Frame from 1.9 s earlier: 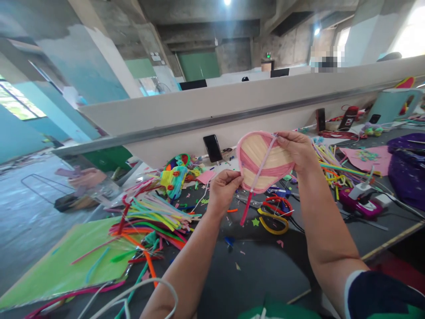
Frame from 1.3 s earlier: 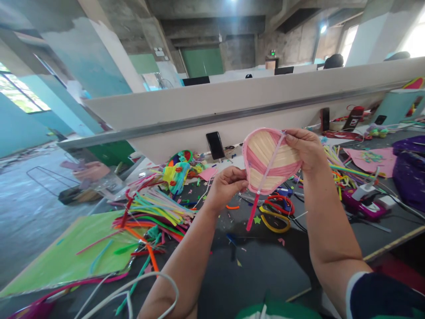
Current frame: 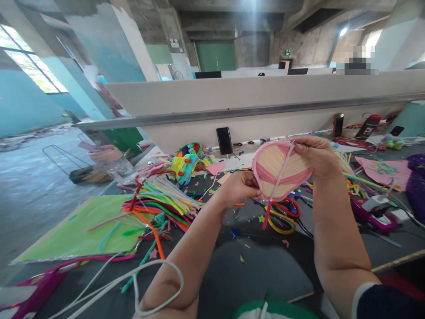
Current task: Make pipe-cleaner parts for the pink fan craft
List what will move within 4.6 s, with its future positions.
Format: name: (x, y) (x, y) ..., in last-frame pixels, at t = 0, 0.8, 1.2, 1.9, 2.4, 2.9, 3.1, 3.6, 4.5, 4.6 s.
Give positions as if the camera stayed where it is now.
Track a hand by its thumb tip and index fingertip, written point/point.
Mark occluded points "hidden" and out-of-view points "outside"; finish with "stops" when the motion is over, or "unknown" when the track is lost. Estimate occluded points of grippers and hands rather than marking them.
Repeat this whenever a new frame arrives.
pink and cream pipe-cleaner fan: (281, 171) (281, 172) (275, 170) (267, 162) (250, 149) (250, 149) (249, 147) (248, 144) (243, 138) (244, 139)
left hand: (266, 195)/(266, 190) (269, 184)/(266, 187) (260, 178)/(257, 182) (252, 173)/(249, 178) (239, 165)/(237, 170) (237, 165)/(235, 169) (235, 165)/(234, 168) (236, 163)/(236, 166) (233, 160)/(233, 163) (233, 160)/(234, 163)
right hand: (293, 146)/(293, 140) (294, 146)/(289, 141) (292, 147)/(284, 140) (302, 141)/(290, 127) (293, 146)/(288, 122) (285, 151)/(289, 121) (281, 154)/(288, 119) (273, 159)/(274, 136) (262, 171)/(254, 151) (262, 171)/(254, 153)

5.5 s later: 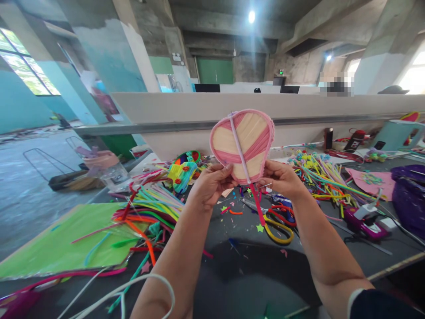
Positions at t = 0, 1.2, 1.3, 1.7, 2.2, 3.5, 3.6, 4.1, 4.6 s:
pink and cream pipe-cleaner fan: (242, 146) (238, 144) (239, 144) (234, 145) (234, 142) (233, 140) (234, 139) (240, 142) (273, 172)
left hand: (234, 167)/(234, 171) (234, 165)/(233, 170) (234, 165)/(233, 170) (233, 164)/(232, 169) (234, 164)/(233, 171) (232, 164)/(230, 168) (232, 164)/(231, 168) (234, 166)/(232, 174) (268, 184)/(267, 192)
right hand: (260, 184)/(252, 169) (252, 179)/(253, 154) (253, 178)/(252, 154) (252, 175)/(251, 152) (255, 172)/(249, 155) (256, 171)/(251, 178) (256, 172)/(250, 179) (258, 177)/(248, 174) (288, 198)/(277, 189)

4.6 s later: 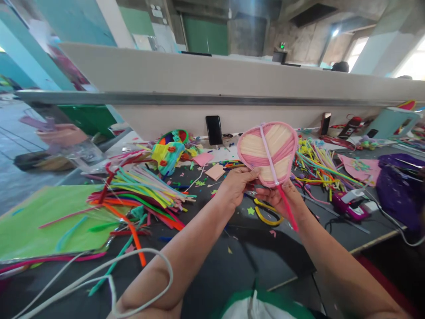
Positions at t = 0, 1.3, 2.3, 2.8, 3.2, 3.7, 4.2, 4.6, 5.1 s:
pink and cream pipe-cleaner fan: (268, 154) (232, 175) (169, 175) (217, 181) (195, 202) (235, 181) (231, 180) (231, 179) (260, 170)
left hand: (263, 168)/(261, 176) (213, 210)/(216, 220) (179, 212)/(173, 216) (208, 208)/(206, 208) unknown
right hand: (283, 183)/(272, 173) (245, 227)/(238, 216) (192, 243)/(185, 218) (227, 230)/(220, 213) (219, 264)/(203, 244) (249, 206)/(243, 202) (241, 206)/(237, 201) (241, 205)/(239, 200) (263, 191)/(260, 188)

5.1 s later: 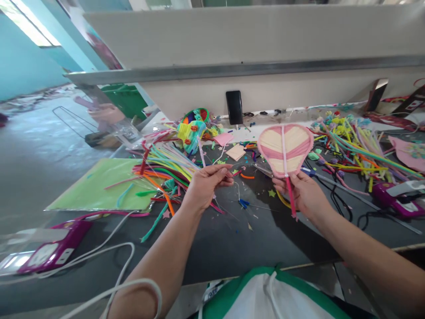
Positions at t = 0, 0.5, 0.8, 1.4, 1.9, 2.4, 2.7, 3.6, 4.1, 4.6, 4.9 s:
pink and cream pipe-cleaner fan: (285, 152) (282, 161) (289, 160) stops
lavender pipe cleaner with thin wire: (202, 154) (206, 148) (208, 147) (217, 153) (222, 152) (220, 148) (222, 146) (227, 149) (227, 147) (221, 155) (214, 152)
left hand: (230, 169)/(232, 167) (229, 183)/(233, 178) (231, 180)/(235, 176) (245, 164)/(246, 162) (251, 177)/(251, 169) (251, 181)/(250, 180) (249, 179)/(249, 182) (246, 176)/(242, 182) (252, 179)/(248, 183) (252, 180)/(247, 186) (249, 177)/(248, 181)
right hand: (287, 174)/(285, 171) (290, 151)/(283, 149) (261, 170)/(256, 171) (252, 180)/(255, 181) (251, 184)/(257, 178) (251, 181)/(255, 181) (251, 181)/(254, 183) (248, 189)/(253, 194) (253, 192)/(253, 193) (252, 193)/(250, 191) (252, 188)/(249, 194)

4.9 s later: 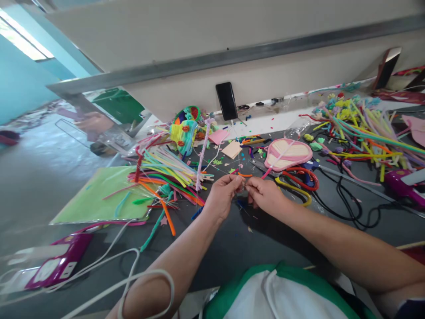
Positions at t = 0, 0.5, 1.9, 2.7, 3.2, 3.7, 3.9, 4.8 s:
lavender pipe cleaner with thin wire: (203, 154) (219, 155) (212, 155) (215, 158) (226, 129) (249, 140) (245, 147) (250, 144)
left hand: (243, 178)/(244, 182) (244, 179)/(246, 180) (236, 177)/(239, 182) (239, 176)/(243, 182) (218, 155)/(212, 140) (251, 165)/(254, 158) (250, 171)/(253, 161) (254, 180)/(253, 173)
right hand: (248, 189)/(246, 195) (244, 185)/(246, 185) (248, 187)/(251, 190) (246, 190)/(251, 191) (253, 184)/(255, 188) (252, 184)/(253, 188) (253, 183)/(254, 188) (264, 165)/(260, 165)

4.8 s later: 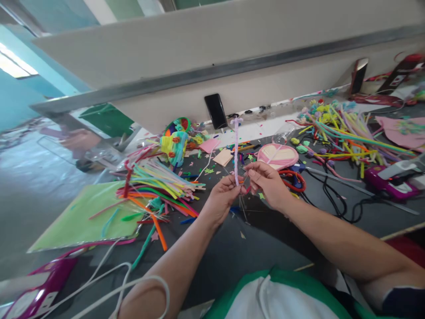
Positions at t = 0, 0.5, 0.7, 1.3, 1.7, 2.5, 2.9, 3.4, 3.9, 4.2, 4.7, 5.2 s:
lavender pipe cleaner with thin wire: (236, 152) (236, 149) (240, 153) (236, 154) (236, 153) (233, 160) (233, 160) (229, 158) (230, 151) (233, 148) (229, 147) (222, 145)
left hand: (243, 187)/(242, 180) (245, 189)/(243, 181) (248, 189)/(247, 182) (246, 188)/(243, 174) (251, 191)/(243, 173) (252, 198)/(247, 178) (251, 199)/(247, 175) (247, 193)/(239, 169) (238, 185)/(238, 175) (240, 188)/(238, 178) (240, 186)/(237, 179) (236, 185)/(233, 180)
right hand: (251, 172)/(247, 171) (244, 183)/(241, 185) (248, 178)/(244, 179) (245, 178)/(244, 177) (245, 180)/(245, 180) (245, 188)/(247, 184) (246, 189)/(247, 186) (245, 182)/(245, 181) (249, 174)/(251, 173) (250, 173)/(252, 172) (247, 179)/(249, 177) (260, 166)/(258, 156)

